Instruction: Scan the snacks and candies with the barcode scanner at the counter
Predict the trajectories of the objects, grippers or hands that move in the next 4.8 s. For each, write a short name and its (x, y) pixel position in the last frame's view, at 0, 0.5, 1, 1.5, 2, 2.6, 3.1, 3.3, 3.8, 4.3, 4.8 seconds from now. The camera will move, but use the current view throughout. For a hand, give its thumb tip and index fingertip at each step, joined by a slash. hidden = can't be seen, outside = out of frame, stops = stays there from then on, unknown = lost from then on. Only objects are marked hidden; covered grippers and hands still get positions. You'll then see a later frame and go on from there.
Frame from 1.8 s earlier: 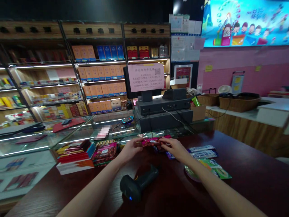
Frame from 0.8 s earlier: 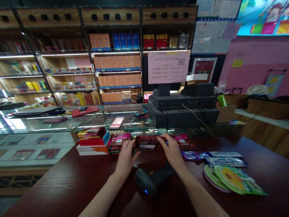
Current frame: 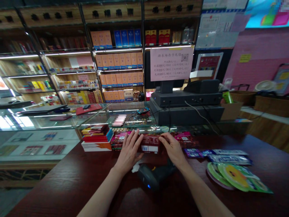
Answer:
black handheld barcode scanner: (155, 175) (155, 175) (155, 175) (155, 176) (153, 173) (149, 163) (149, 163) (151, 167) (155, 174) stops
pink and maroon snack packet: (149, 143) (148, 144) (139, 139) (136, 138) (132, 136) (131, 135) (131, 135) (131, 135) (132, 136) (145, 142) (150, 144)
left hand: (141, 151)/(142, 135) (139, 153)/(142, 136) (133, 148)/(132, 133) (130, 147)/(128, 132) (127, 146)/(124, 131) (126, 145)/(123, 131) (126, 145)/(123, 132) (126, 145)/(123, 131) (127, 145)/(123, 132) (137, 151)/(137, 138) (139, 152)/(139, 140)
right hand: (160, 137)/(159, 139) (159, 138)/(158, 135) (162, 148)/(159, 141) (166, 187)/(154, 162) (162, 179)/(151, 162) (155, 171)/(150, 155) (155, 172)/(150, 158) (158, 176)/(151, 158) (164, 183)/(153, 162) (161, 147)/(159, 139) (160, 148)/(160, 148)

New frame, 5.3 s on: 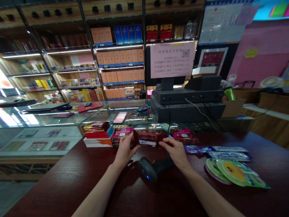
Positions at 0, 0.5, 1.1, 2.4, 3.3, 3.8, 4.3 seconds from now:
pink and maroon snack packet: (148, 139) (147, 140) (147, 141) (130, 131) (126, 132) stops
left hand: (139, 144)/(135, 132) (133, 141)/(135, 139) (132, 142)/(136, 142) (117, 142)/(116, 125) (112, 138)/(117, 125) (112, 138)/(118, 124) (113, 138)/(120, 126)
right hand: (160, 142)/(161, 144) (160, 142)/(160, 144) (162, 143)/(158, 141) (139, 141)/(137, 129) (129, 138)/(130, 129) stops

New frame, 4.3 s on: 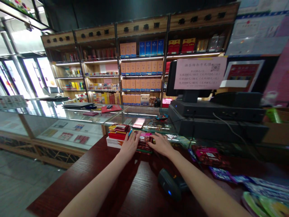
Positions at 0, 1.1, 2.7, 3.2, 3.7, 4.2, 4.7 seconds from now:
pink and maroon snack packet: (209, 154) (209, 154) (208, 153) (209, 156) (208, 158) (199, 155) (179, 147)
left hand: (134, 142)/(141, 131) (155, 145)/(161, 135) (206, 161)/(200, 146) (205, 163)/(201, 151) unknown
right hand: (148, 143)/(150, 137) (182, 151)/(179, 141) (217, 159)/(214, 151) (223, 168)/(215, 154) (224, 170)/(212, 155) (215, 167)/(205, 150) (192, 157)/(188, 142)

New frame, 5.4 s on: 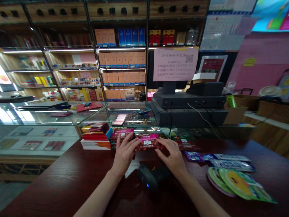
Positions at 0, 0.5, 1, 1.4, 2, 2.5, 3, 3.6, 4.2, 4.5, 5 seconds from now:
black handheld barcode scanner: (154, 176) (154, 176) (154, 176) (154, 176) (154, 176) (154, 176) (153, 176) (149, 161) (147, 162) (151, 170) (151, 176)
pink and maroon snack packet: (147, 142) (148, 143) (147, 145) (152, 142) (149, 146) (140, 141) (134, 138) (128, 134) (127, 134) (128, 134) (130, 135)
left hand: (135, 147)/(141, 141) (139, 147)/(141, 141) (137, 144)/(136, 144) (143, 153)/(140, 133) (141, 156)/(143, 136) (134, 151)/(134, 133) (130, 147)/(127, 130) (125, 143)/(121, 128) (125, 143)/(119, 128) (125, 143)/(119, 128) (127, 145)/(121, 129)
right hand: (157, 149)/(157, 140) (159, 145)/(158, 142) (156, 146)/(157, 145) (158, 142)/(159, 141) (155, 145)/(154, 143) (158, 156)/(155, 143) (164, 186)/(152, 165) (153, 172)/(148, 158) (151, 174)/(147, 160) (157, 183)/(150, 166) (158, 184)/(150, 167)

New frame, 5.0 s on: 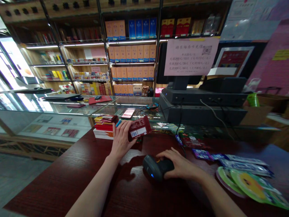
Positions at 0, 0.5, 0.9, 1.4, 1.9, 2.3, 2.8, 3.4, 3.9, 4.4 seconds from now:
pink and maroon snack packet: (139, 128) (153, 140) (156, 141) (156, 139) (153, 139) (150, 138) (135, 128) (132, 126) stops
left hand: (136, 136)/(131, 121) (147, 147)/(149, 132) (148, 147)/(148, 131) (146, 142)/(146, 134) (141, 136)/(142, 137) (135, 136)/(139, 136) (123, 127)/(126, 126) (122, 125)/(126, 122) (124, 131)/(123, 125) (124, 129)/(123, 124)
right hand: (165, 175)/(157, 159) (165, 145)/(164, 136) (165, 145)/(164, 144) (167, 143)/(166, 141) (169, 142)/(165, 141) (168, 137)/(162, 137) (146, 128)/(145, 128) (141, 127)/(139, 127) (137, 131)/(138, 127) (136, 130)/(138, 127)

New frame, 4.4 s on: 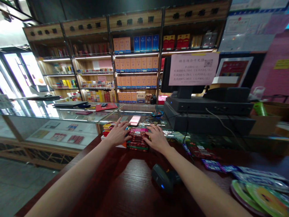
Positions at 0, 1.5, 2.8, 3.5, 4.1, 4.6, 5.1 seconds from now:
green and dark red snack packet: (200, 149) hidden (203, 150) (209, 150) (184, 142) (168, 145) (167, 149)
left hand: (132, 137)/(131, 132) (166, 145)/(164, 141) (200, 156)/(194, 143) unknown
right hand: (144, 138)/(145, 135) (186, 146)/(184, 141) (212, 153)/(210, 151) (226, 156)/(218, 156) (205, 155)/(192, 141) (182, 155)/(178, 144) (181, 149)/(178, 151)

